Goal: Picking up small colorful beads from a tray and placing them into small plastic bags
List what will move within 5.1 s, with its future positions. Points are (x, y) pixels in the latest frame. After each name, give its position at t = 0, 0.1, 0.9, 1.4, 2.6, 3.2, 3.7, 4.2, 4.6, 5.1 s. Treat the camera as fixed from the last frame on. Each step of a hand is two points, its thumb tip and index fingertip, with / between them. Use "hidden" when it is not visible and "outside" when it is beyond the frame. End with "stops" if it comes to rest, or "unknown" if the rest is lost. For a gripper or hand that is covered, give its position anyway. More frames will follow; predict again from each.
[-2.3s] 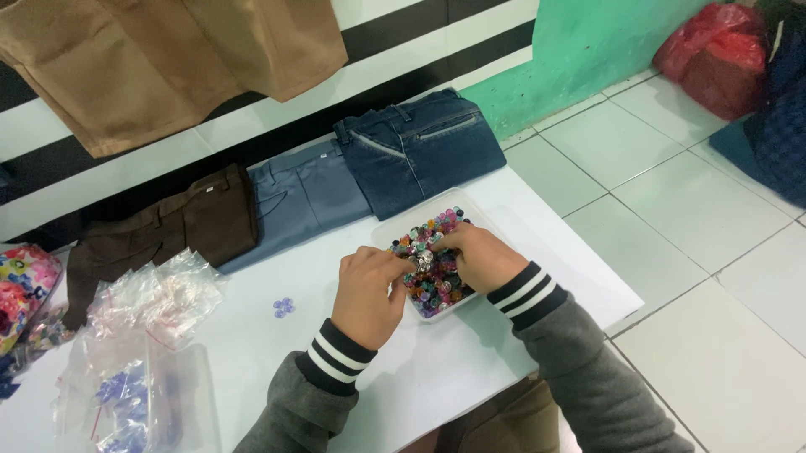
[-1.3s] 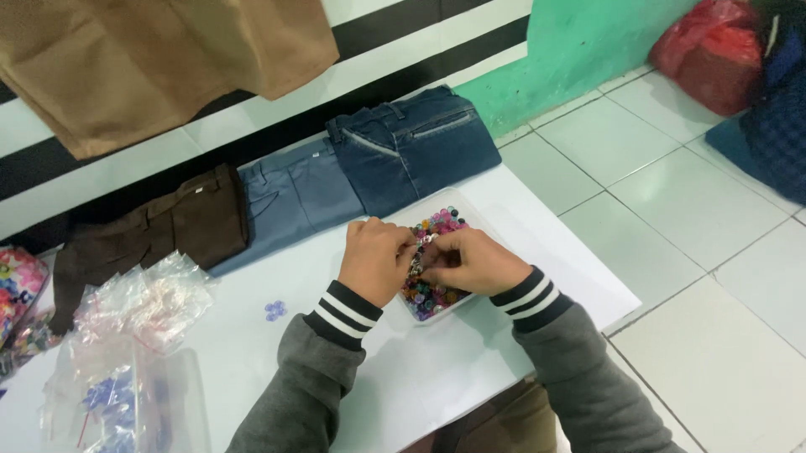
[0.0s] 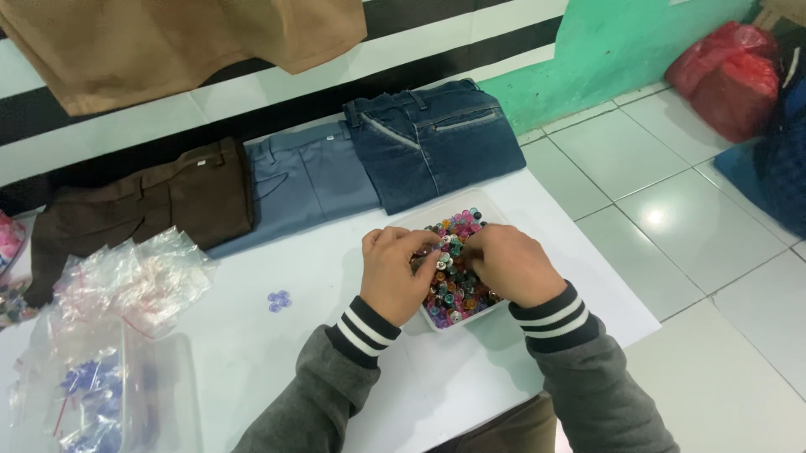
purple bead: hidden hidden hidden (308, 303) (284, 312) stops
purple bead: hidden hidden hidden (316, 300) (291, 310) stops
left hand: (437, 253)/(440, 242) (436, 254)/(442, 243) (408, 265)/(409, 255) (307, 318)/(301, 306) (275, 323)/(277, 319) (273, 322)/(274, 314) (267, 339)/(280, 348) (285, 349)/(293, 357) (348, 330)/(367, 326) (409, 275)/(420, 272)
right hand: (478, 266)/(466, 257) (473, 255)/(460, 243) (418, 258)/(405, 249) (313, 307)/(304, 295) (292, 320)/(290, 312) (293, 320)/(291, 316) (305, 341)/(323, 353) (312, 367)/(333, 375) (367, 429)/(362, 408) (421, 277)/(412, 248)

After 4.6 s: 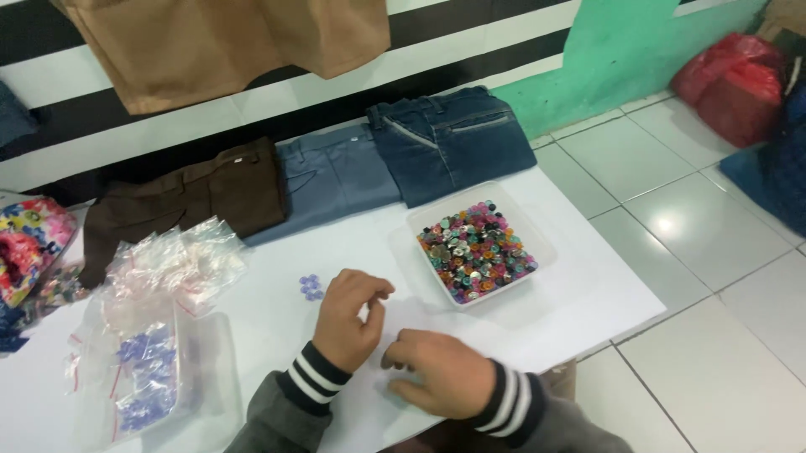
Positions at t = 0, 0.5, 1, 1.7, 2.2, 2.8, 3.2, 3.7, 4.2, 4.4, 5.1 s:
left hand: (374, 299)/(391, 295) (427, 253)/(437, 251) (436, 250)/(436, 247) (452, 240)/(455, 238) (464, 222)/(465, 220) (459, 238)/(466, 231) (437, 221)/(442, 215) (437, 225)/(442, 214) (436, 226)/(440, 218) (437, 223)/(441, 215) (425, 229)/(424, 224)
right hand: (391, 386)/(386, 369) (437, 257)/(429, 232) (503, 235)/(485, 232) (507, 226)/(484, 218) (511, 219)/(489, 208) (497, 227)/(485, 216) (471, 265)/(466, 245) (462, 238)/(455, 231) (466, 235)/(449, 226) (457, 242)/(451, 230) (447, 228)/(444, 219)

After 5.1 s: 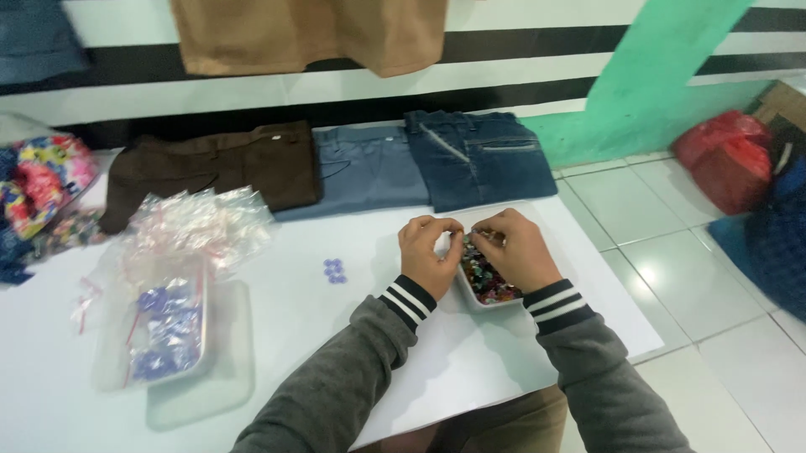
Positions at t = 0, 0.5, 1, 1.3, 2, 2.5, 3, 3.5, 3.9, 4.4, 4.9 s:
purple bead: hidden (385, 261) (337, 289) (336, 291) (346, 294) (348, 296) (345, 291) (341, 286) (337, 285) stops
purple bead: hidden hidden hidden hidden hidden hidden (455, 242) (329, 288) stops
left hand: (460, 235)/(460, 230) (385, 273)/(385, 263) (327, 301)/(327, 296) (327, 302)/(329, 295) (465, 279)/(470, 271) (518, 268)/(516, 265) (448, 251)/(450, 242) (325, 301)/(327, 291) (326, 298)/(330, 289) (325, 294)/(326, 272) (319, 291)/(323, 269)
right hand: (478, 237)/(476, 229) (392, 267)/(382, 255) (343, 296)/(342, 287) (345, 297)/(342, 289) (344, 302)/(353, 302) (343, 299)/(356, 305) (353, 286)/(358, 288) (347, 292)/(349, 281) (343, 290)/(342, 284) (350, 282)/(342, 274) (349, 279)/(338, 266)

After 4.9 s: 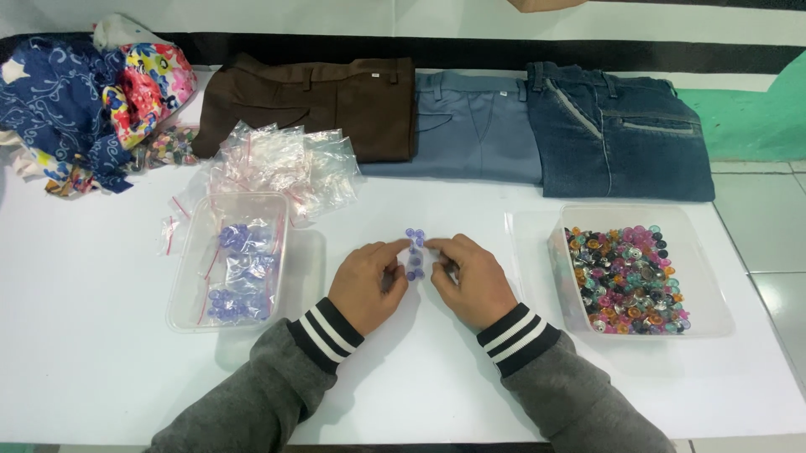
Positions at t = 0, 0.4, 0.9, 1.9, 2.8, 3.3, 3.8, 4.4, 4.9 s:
small clear zip bag: hidden hidden hidden hidden hidden (338, 179) (386, 193) (393, 201) (398, 210)
left hand: (401, 270)/(409, 245) (401, 272)/(411, 248) (403, 279)/(406, 265) (411, 278)/(403, 240) (363, 244)/(352, 239) (368, 248)/(353, 241) (411, 232)/(351, 168) (415, 217)/(379, 169) (418, 221)/(401, 178)
right hand: (438, 265)/(426, 246) (436, 264)/(422, 248) (434, 269)/(429, 260) (432, 267)/(424, 250) (390, 215)/(401, 208) (349, 180)/(355, 177) (418, 203)/(415, 210) (413, 210)/(413, 220) (411, 198)/(406, 192)

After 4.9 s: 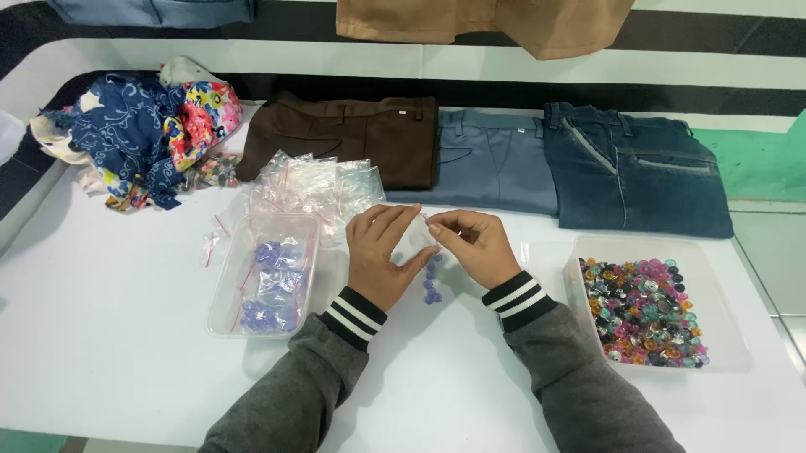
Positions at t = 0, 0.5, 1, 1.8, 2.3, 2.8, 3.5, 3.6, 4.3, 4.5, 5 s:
left hand: (435, 247)/(421, 207) (441, 258)/(428, 216) (422, 245)/(409, 215) (427, 248)/(409, 218) (420, 243)/(400, 215) (421, 246)/(403, 217) (427, 251)/(410, 221) (427, 250)/(410, 222) (429, 257)/(414, 225) stops
right hand: (430, 225)/(425, 220) (429, 232)/(424, 230) (439, 254)/(424, 241) (430, 224)/(426, 203) (435, 280)/(425, 275) (441, 245)/(435, 238) (506, 289)/(512, 287) (504, 289)/(511, 287) (482, 301)/(480, 294) (473, 271)/(479, 257) (443, 234)/(435, 224)

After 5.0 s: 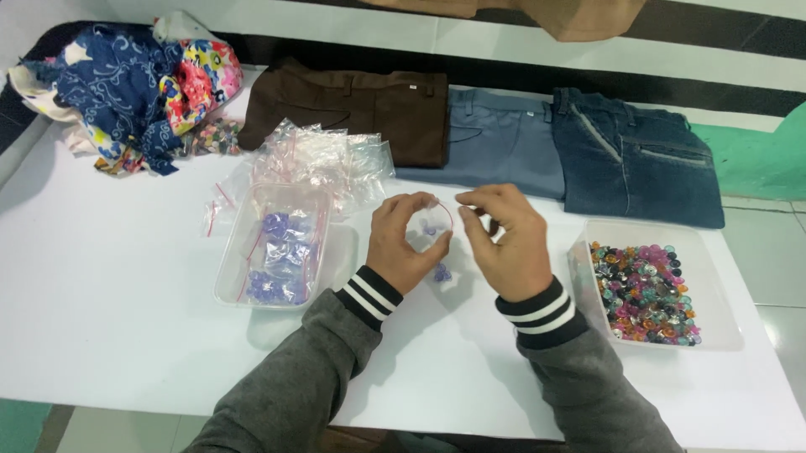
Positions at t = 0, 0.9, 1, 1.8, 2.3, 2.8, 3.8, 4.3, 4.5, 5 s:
small clear zip bag: (432, 223) (426, 217) (425, 216) (424, 217) (440, 226) (446, 233) (445, 236) (379, 236) (301, 233) (286, 236)
left hand: (449, 234)/(434, 204) (443, 227)/(428, 197) (443, 226)/(428, 197) (441, 226)/(425, 195) (457, 237)/(446, 203) (462, 251)/(449, 201) (438, 233)/(440, 228) (377, 251)/(363, 212) (295, 236)/(270, 200) (273, 249)/(269, 224)
right hand: (464, 208)/(457, 198) (446, 258)/(444, 252) (459, 235)/(456, 225) (442, 280)/(431, 279) (470, 220)/(473, 207) (465, 226)/(460, 216) (440, 250)/(444, 216) (413, 240)/(417, 206) (332, 226)/(334, 204) (304, 250)/(297, 213)

